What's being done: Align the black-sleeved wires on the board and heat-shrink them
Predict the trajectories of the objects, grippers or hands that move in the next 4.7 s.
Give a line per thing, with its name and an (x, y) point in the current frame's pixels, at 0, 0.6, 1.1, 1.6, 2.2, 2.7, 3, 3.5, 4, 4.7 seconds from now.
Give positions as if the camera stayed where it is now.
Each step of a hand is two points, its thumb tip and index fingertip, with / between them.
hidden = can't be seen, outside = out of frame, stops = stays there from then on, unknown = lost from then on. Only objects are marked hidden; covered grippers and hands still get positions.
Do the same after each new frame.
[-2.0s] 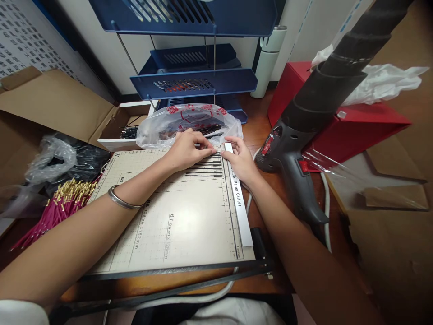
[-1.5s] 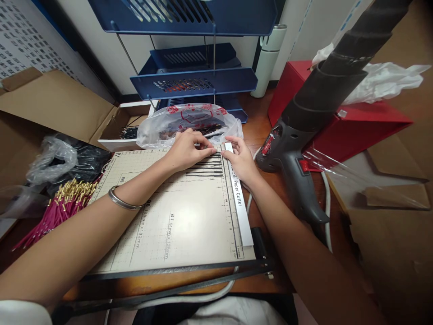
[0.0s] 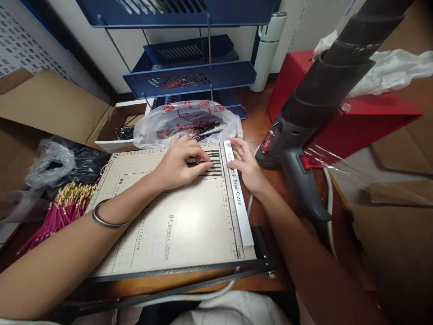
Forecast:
left hand: (212, 163)/(207, 166) (214, 168)/(210, 172) (214, 168)/(210, 172) (214, 168)/(211, 171) (212, 161)/(208, 165) (213, 163)/(209, 166) (213, 161)/(209, 164) (202, 146)/(200, 151) (195, 141)/(195, 146) (190, 138)/(192, 142)
right hand: (224, 163)/(228, 140) (222, 171)/(224, 140) (221, 171)/(224, 140) (221, 172)/(224, 140) (222, 163)/(226, 142) (221, 164)/(226, 142) (221, 163)/(226, 142) (278, 150)/(279, 141) (287, 173)/(297, 151) (301, 133)/(266, 127)

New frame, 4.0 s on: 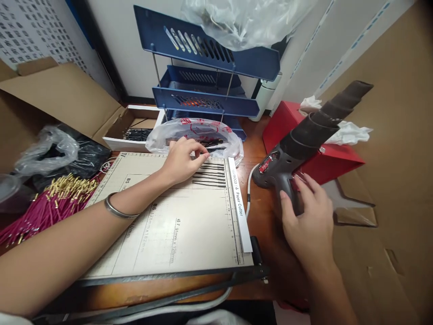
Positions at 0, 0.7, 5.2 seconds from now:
dark gray heat gun: (296, 151) (293, 149) (309, 101)
left hand: (208, 153)/(205, 157) (202, 149)/(202, 153) (178, 143)/(163, 153)
right hand: (283, 191)/(290, 174) (293, 161)/(267, 152) (295, 102)/(303, 84)

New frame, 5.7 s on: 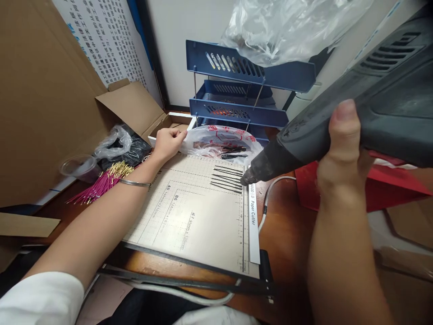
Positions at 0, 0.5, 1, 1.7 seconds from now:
dark gray heat gun: (352, 113) (347, 115) (343, 116) (337, 112)
right hand: (339, 112)/(345, 89) (335, 111)/(334, 88) (330, 108)/(342, 83) (320, 111)/(340, 86)

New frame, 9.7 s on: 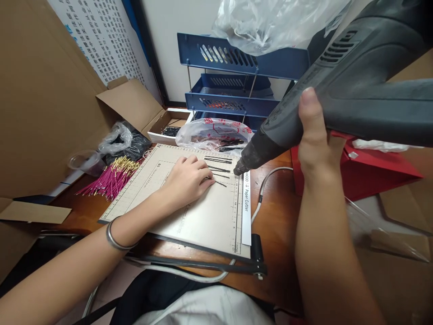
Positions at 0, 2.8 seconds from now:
dark gray heat gun: (326, 93) (335, 90)
left hand: (214, 179)/(208, 180) (214, 166)/(210, 148)

